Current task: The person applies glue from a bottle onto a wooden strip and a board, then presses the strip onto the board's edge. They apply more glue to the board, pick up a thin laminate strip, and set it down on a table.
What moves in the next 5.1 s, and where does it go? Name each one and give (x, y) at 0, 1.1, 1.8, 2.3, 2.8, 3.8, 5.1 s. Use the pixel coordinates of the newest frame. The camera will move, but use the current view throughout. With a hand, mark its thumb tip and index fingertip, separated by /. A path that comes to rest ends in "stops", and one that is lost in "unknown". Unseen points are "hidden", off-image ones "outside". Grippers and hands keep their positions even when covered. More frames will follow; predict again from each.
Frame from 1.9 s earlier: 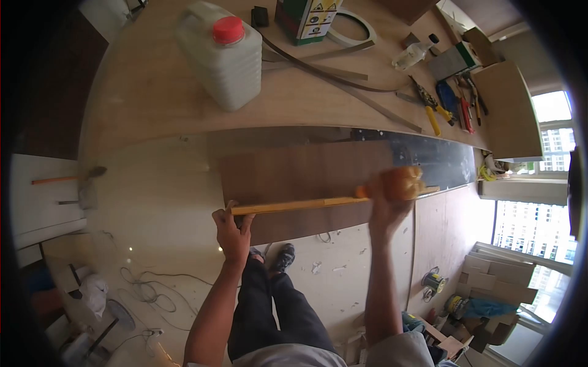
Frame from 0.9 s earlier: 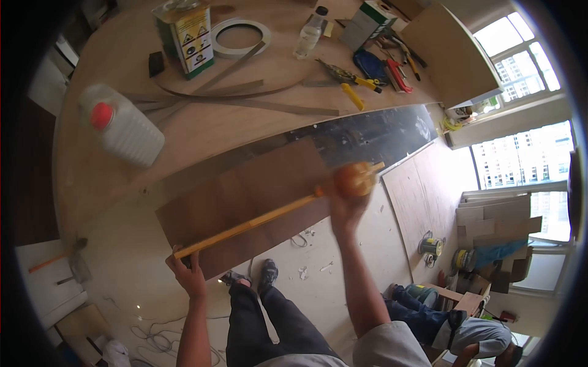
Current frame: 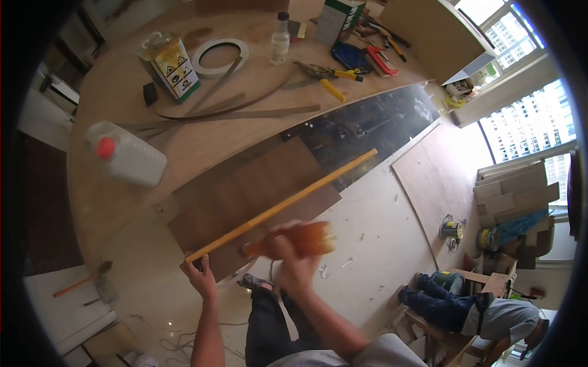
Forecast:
plastic bottle of amber glue: (296, 241) (348, 199) (303, 221) (326, 297) (363, 312) (379, 317) (258, 257)
thin brown laminate strip: hidden (259, 257) (259, 257) (249, 318) outside (265, 289) (237, 250)
left hand: (204, 256)/(190, 251) (197, 271)/(178, 258) (197, 272)/(185, 260) (216, 329)/(213, 328) (240, 356)/(238, 352) (217, 292)/(222, 288) (205, 282)/(206, 276)
right hand: (278, 239)/(291, 227) (327, 190)/(348, 183) (279, 224)/(297, 208) (339, 287)/(333, 287) (391, 304)/(383, 295) (410, 308)/(392, 298) (242, 261)/(250, 248)

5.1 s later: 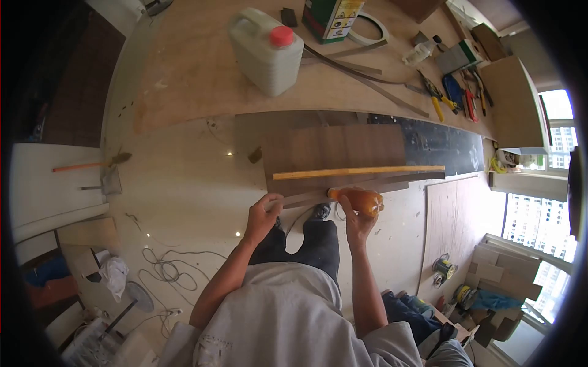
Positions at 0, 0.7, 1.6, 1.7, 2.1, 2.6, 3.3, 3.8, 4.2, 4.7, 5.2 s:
plastic bottle of amber glue: (359, 200) (352, 199) (355, 198) (350, 200) (352, 199) (357, 197) (326, 199) (320, 203) (340, 201) (347, 202) (346, 204)
thin brown laminate strip: (354, 186) (343, 189) (336, 192) (355, 185) (345, 187) (342, 185) (349, 187) (345, 189) (339, 188) stops
left hand: (280, 205)/(281, 199) (267, 210)/(272, 201) (293, 217)/(302, 197) (293, 216)/(303, 196) (287, 215)/(294, 197) (274, 220)/(282, 205) (266, 217)/(276, 206) (259, 214)/(268, 203) (260, 214)/(266, 203) (271, 214)/(272, 206) (271, 214)/(273, 207)
right hand: (344, 197)/(355, 190) (336, 194)/(355, 189) (336, 194)/(359, 189) (332, 196)/(354, 190) (336, 195)/(351, 191) (340, 191)/(348, 188) (307, 198)/(330, 189) (302, 202)/(324, 192) (322, 197)/(338, 191) (328, 200)/(345, 194) (326, 201)/(342, 194)

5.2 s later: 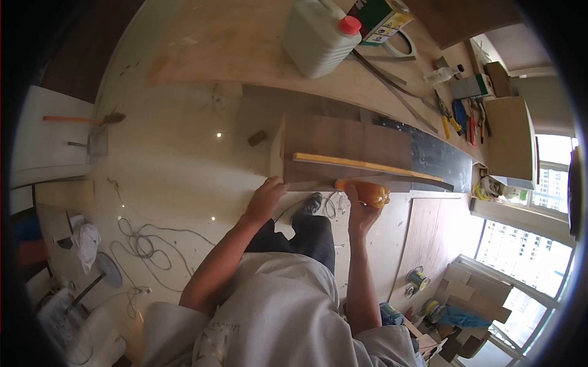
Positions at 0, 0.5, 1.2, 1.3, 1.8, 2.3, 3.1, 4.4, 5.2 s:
plastic bottle of amber glue: (366, 194) (363, 192) (325, 192) (325, 192) (321, 192) (324, 195) (318, 197) (302, 192) (303, 193)
thin brown laminate strip: (363, 178) (362, 179) (356, 179) (356, 178) (347, 176) (344, 177) (334, 185) (319, 183) (319, 183)
left hand: (284, 194)/(288, 187) (284, 192)/(287, 187) (278, 194)/(284, 188) (278, 195)/(283, 188) (276, 198)/(282, 189) (277, 198)/(282, 186) (280, 194)/(281, 181) (254, 248)/(254, 239) (246, 251)/(245, 243)
right hand: (348, 188)/(362, 184) (346, 186)/(358, 183) (307, 192)/(324, 183) (307, 190)/(323, 182) (302, 191)/(318, 181) (306, 195)/(326, 183) (302, 196)/(316, 186) (284, 192)/(298, 181) (282, 192)/(300, 181)

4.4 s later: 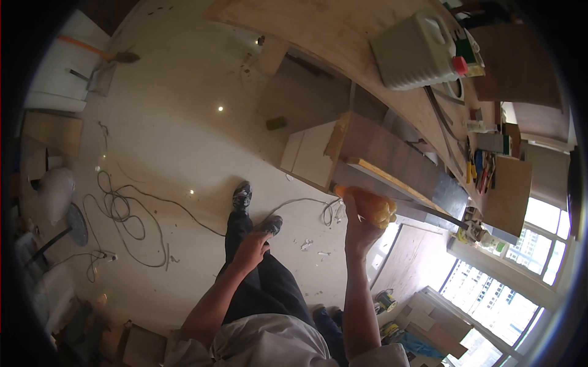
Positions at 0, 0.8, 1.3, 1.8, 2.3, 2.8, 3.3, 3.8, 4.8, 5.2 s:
plastic bottle of amber glue: (369, 205) (369, 205) (362, 208) (370, 210) (362, 214) (398, 212) (390, 213) (393, 217) (392, 218) (420, 218)
thin brown laminate strip: (401, 203) (401, 203) (401, 203) (401, 203) (397, 195) (413, 192) (422, 189) (424, 187) (423, 193) (425, 194)
left hand: (268, 247)/(271, 236) (257, 247)/(259, 239) (260, 246)/(262, 239) (303, 219)/(304, 204) (325, 198)/(328, 180) (331, 196)/(335, 184) (320, 193)/(325, 183) (321, 193)/(328, 181) (339, 204)/(345, 189) (336, 201)/(343, 188)
right hand: (349, 199)/(367, 192) (346, 198)/(367, 192) (342, 201)/(362, 195) (349, 204)/(367, 195) (342, 207)/(369, 198) (382, 203)/(398, 200) (373, 204)/(394, 202) (378, 206)/(397, 204) (376, 210)/(397, 206) (409, 209)/(419, 207)

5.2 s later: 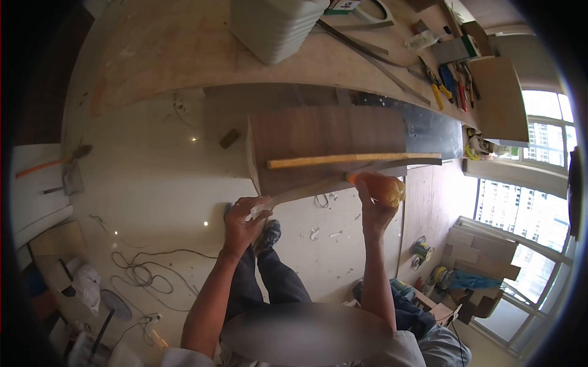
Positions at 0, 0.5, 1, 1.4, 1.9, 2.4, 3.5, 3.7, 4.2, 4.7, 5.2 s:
plastic bottle of amber glue: (379, 188) (367, 193) (370, 192) (357, 195) (360, 189) (346, 200) (364, 204) (393, 193) (391, 194) (368, 199) (372, 195)
thin brown laminate strip: (340, 180) (339, 179) (350, 173) (360, 172) (359, 174) (372, 185) (381, 191) (373, 193) (367, 189) (367, 181) (364, 181)
left hand: (269, 213)/(267, 199) (270, 212)/(269, 198) (299, 210)/(297, 188) (297, 202)/(299, 190) (295, 199)/(298, 187) (286, 205)/(286, 194) (282, 206)/(288, 198) stops
right hand: (360, 183)/(374, 176) (347, 190)/(365, 180) (346, 189)/(368, 180) (338, 192)/(359, 179) (339, 189)/(361, 177) (326, 199)/(350, 184) (347, 201)/(365, 192) (377, 189)/(392, 185) (371, 191)/(384, 186) (348, 196)/(368, 185) (354, 190)/(376, 183)

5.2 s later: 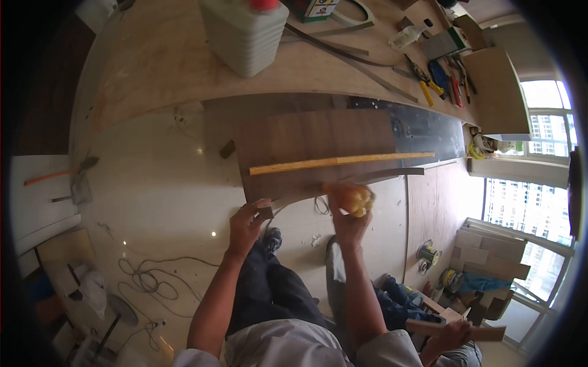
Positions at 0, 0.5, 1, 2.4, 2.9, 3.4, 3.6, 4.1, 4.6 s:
plastic bottle of amber glue: (350, 197) (355, 196) (375, 191) (375, 192) (376, 190) (370, 191) (356, 196) (354, 195) (349, 194)
thin brown laminate strip: (334, 183) (329, 186) (333, 186) (327, 187) (325, 187) (329, 185) (325, 188) (320, 189) (320, 190)
left hand: (266, 214)/(267, 203) (267, 214)/(267, 204) (268, 216)/(267, 205) (260, 211)/(256, 193) (289, 207)/(292, 190) (290, 204)/(290, 191) (277, 207)/(276, 193) (265, 208)/(262, 199) (267, 211)/(264, 201)
right hand: (331, 193)/(354, 185) (335, 191)/(358, 182) (355, 187)/(376, 177) (355, 187)/(376, 181) (354, 186)/(375, 181) (351, 186)/(372, 178) (338, 194)/(357, 182) stops

